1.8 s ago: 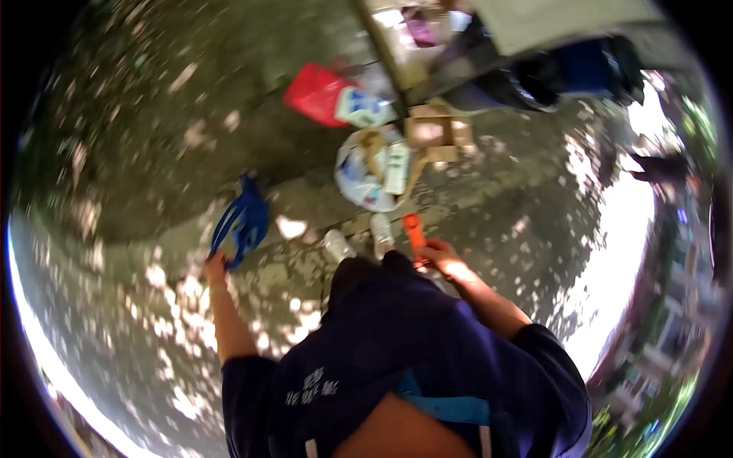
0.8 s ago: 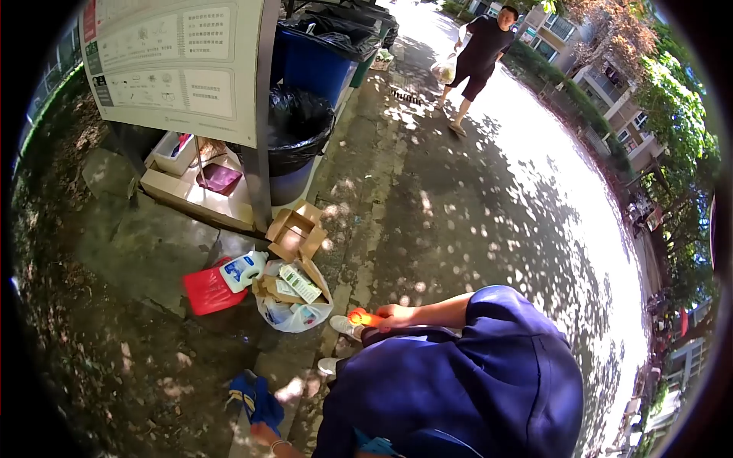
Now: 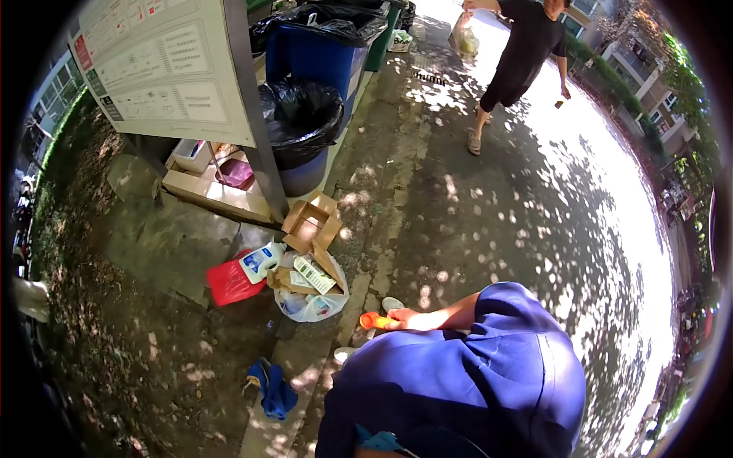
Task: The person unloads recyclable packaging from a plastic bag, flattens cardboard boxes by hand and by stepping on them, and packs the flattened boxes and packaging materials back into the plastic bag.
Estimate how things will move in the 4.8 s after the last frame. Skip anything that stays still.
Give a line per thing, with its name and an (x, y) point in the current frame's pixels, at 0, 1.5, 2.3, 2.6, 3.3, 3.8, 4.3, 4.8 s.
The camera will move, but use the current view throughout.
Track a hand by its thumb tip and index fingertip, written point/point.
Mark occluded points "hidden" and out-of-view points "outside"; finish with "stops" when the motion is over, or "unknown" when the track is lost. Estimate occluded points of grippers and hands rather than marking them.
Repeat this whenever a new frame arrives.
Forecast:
orange handheld fan: (377, 322) (343, 283) (298, 327) (294, 341) stops
white and green milk carton: (314, 275) (314, 275) (314, 275) (314, 275) (318, 282) (301, 282) (302, 273) (303, 271)
left hand: (343, 358)/(342, 353) (380, 343)/(385, 343) (303, 322)/(301, 324) (299, 340)/(295, 345) (297, 341)/(289, 347) (308, 285)/(291, 280) (309, 284)/(296, 275) (308, 284)/(296, 275)
right hand: (387, 326)/(391, 325) (352, 283)/(350, 287) (293, 262)/(288, 265) (298, 261)/(293, 265) (310, 269)/(304, 276) (304, 274)/(294, 278) (297, 256)/(296, 254) (302, 256)/(301, 253)

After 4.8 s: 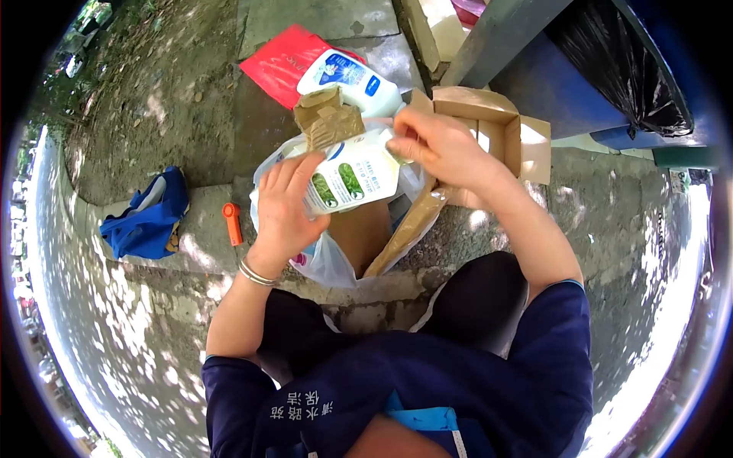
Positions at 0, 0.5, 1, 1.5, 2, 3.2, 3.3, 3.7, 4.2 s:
white and green milk carton: (347, 174) (293, 196) (278, 197) (297, 176) (370, 183) (337, 210) stops
white plastic bag with blue logo: (338, 223) (338, 223) (338, 223) (338, 223) (326, 219) (325, 214) (323, 214) (314, 223) (314, 220)
small light blue box: (305, 239) (305, 239) (305, 239) (305, 239) (305, 239) (347, 293) (337, 318) stops
blue, white and orange carton: (285, 182) (285, 182) (285, 182) (285, 182) (285, 182) (285, 182) (285, 182) (297, 215) (293, 210)
left hand: (318, 209)/(323, 158) (273, 235)/(264, 178) (250, 248)/(245, 188) (294, 233)/(262, 171) (275, 268)/(278, 255) (265, 270)/(255, 263) (265, 272)/(257, 264) (251, 277)/(243, 269) (256, 268)/(245, 260)
right hand: (398, 148)/(407, 139) (350, 172)/(326, 159) (372, 182)/(365, 185) (303, 196)/(309, 112) (364, 182)/(350, 131) (352, 286)/(325, 245) (316, 237)/(296, 203) (292, 189)/(270, 184) (296, 192)/(274, 186)

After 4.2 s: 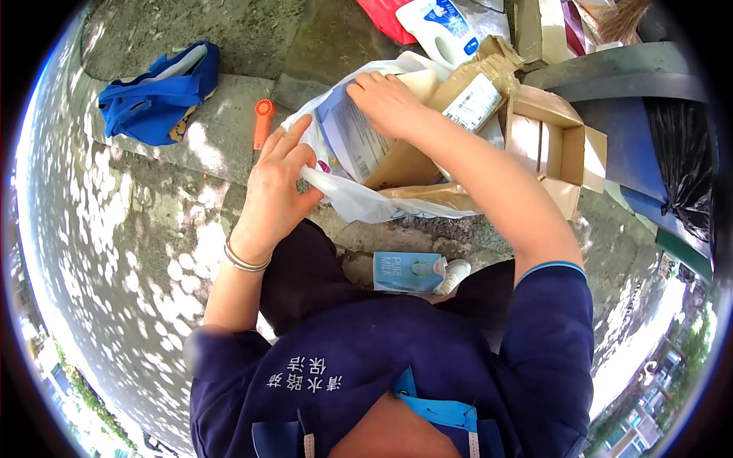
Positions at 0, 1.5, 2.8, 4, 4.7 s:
white and green milk carton: (460, 152) (460, 152) hidden (454, 182) (482, 256)
white plastic bag with blue logo: (372, 149) (379, 137) (438, 144) (440, 171) (417, 167)
blue, white and orange carton: (359, 129) (479, 240) (413, 259) stops
brown cardboard mailer with shipping label: (452, 112) (452, 112) (404, 69) (452, 123) (452, 123)
flat brown cardboard packaging: (429, 196) (429, 196) (380, 175) (397, 204) (397, 204)
left hand: (317, 182)/(310, 167) (325, 146)/(294, 148) (331, 130)/(306, 130) (353, 192)/(358, 165) (310, 138)/(317, 129)
right hand: (376, 111)/(354, 94) (551, 237)/(536, 171) (358, 151)/(344, 139) (504, 211)/(501, 163) (493, 240)/(487, 209)

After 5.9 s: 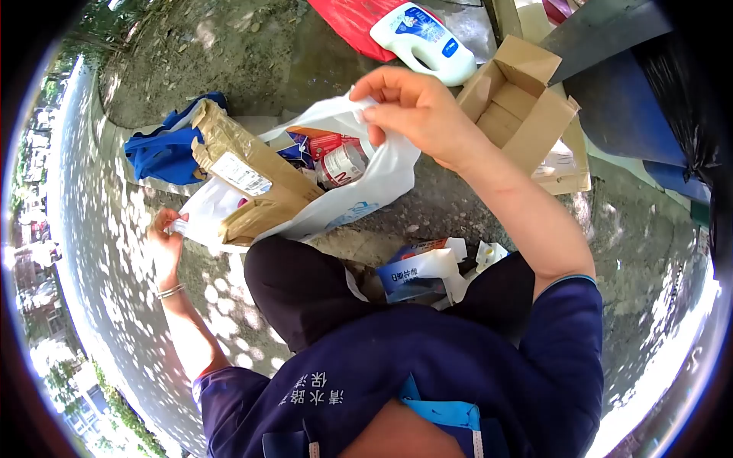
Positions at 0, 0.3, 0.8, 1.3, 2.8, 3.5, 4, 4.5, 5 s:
white plastic bag with blue logo: (321, 175) (307, 190) (334, 178) (349, 175) (360, 183) stops
brown cardboard mailer with shipping label: (250, 166) (254, 161) (234, 177) stops
flat brown cardboard packaging: (267, 215) (263, 210) (232, 202) stops
flat orange box: (315, 133) (329, 133) (348, 134) (337, 138) (269, 94) (450, 211) (431, 215) stops
red and navy flattened packet: (330, 147) (325, 151) (312, 160) (312, 160) (312, 160) (336, 152) (330, 154) (333, 149) (324, 160)
dark blue patterned packet: (297, 150) (301, 155) hidden hidden (284, 177) hidden hidden (291, 172) (293, 143)
left hand: (183, 218)/(178, 220) (182, 222)/(182, 196) (331, 138)/(333, 133) (305, 156)/(306, 132) (252, 127)/(248, 110) (324, 160)/(331, 150) (325, 152)/(327, 146) (285, 167)/(289, 159) (314, 132)/(315, 117)
right hand: (368, 115)/(355, 105) (347, 161)/(327, 144) (377, 147)/(365, 126) (390, 106)/(382, 88) (333, 135)/(340, 107) (477, 204)/(467, 192) (348, 172)/(344, 164) (358, 146)/(352, 139) (358, 139)/(348, 132)

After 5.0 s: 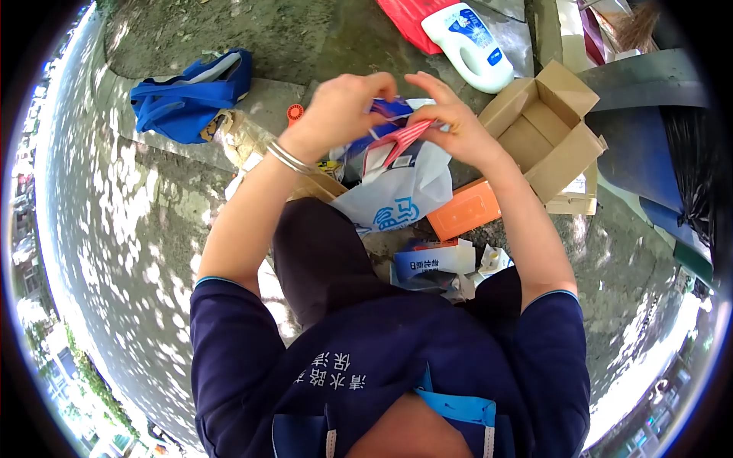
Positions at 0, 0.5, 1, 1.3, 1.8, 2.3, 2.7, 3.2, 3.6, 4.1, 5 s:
flat orange box: (465, 210) (465, 210) (465, 210) (460, 228) (512, 212) (530, 224) (514, 196) (508, 189) (489, 236) (502, 245) (495, 182)
red and navy flattened packet: (396, 145) (509, 222) (543, 267) stops
dark blue patterned packet: (381, 120) (519, 177) (563, 257) stops
small yellow drink carton: hidden hidden hidden (420, 165) (448, 246) (480, 252) stops
left hand: (381, 112)/(385, 96) (347, 170)/(348, 158) (353, 159)/(357, 153) (410, 146)/(430, 131) (445, 245)/(459, 226) (504, 248)/(550, 205) (493, 215)/(527, 173) (492, 210)/(530, 173) (501, 191)/(473, 186) (513, 205)/(489, 203) (469, 102)/(460, 129)
right hand: (422, 129)/(415, 121) (520, 210)/(522, 198) (482, 217)/(476, 210) (471, 207)/(468, 199) (513, 213)/(519, 205) (520, 191)/(516, 183) (527, 189)/(521, 162) (524, 189)/(523, 155) (506, 212)/(497, 183) (537, 215)/(526, 196) (504, 187)/(503, 163)

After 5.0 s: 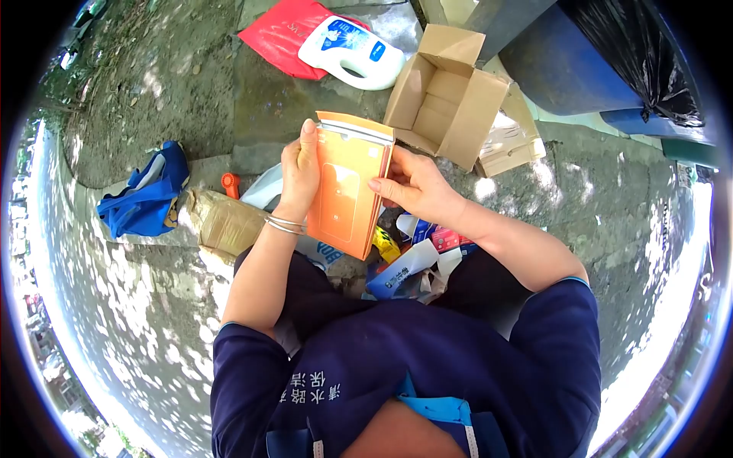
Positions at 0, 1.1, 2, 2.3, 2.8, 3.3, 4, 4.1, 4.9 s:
flat orange box: (347, 185) (330, 164) (340, 151) (317, 143) (336, 123) (332, 120) (349, 177) (347, 173) (343, 149)
orange box lid with white inside: hidden hidden (349, 154) (403, 142) (417, 234) (417, 234) (421, 230) (417, 219) (396, 183)
left hand: (308, 123)/(328, 146) (290, 119)/(323, 135) (303, 130)/(317, 134) (287, 134)/(294, 137) (297, 134)/(305, 127) (297, 118)/(315, 124) (332, 164)/(320, 160) (330, 161)/(314, 142) (375, 172)/(374, 151)
right hand: (374, 182)/(372, 158) (353, 228)/(357, 231) (373, 183)/(377, 146) (421, 166)/(417, 146) (350, 177)/(357, 185) (371, 196)/(359, 183) (418, 207)/(414, 199) (415, 198)/(408, 194) (395, 136)/(390, 139)

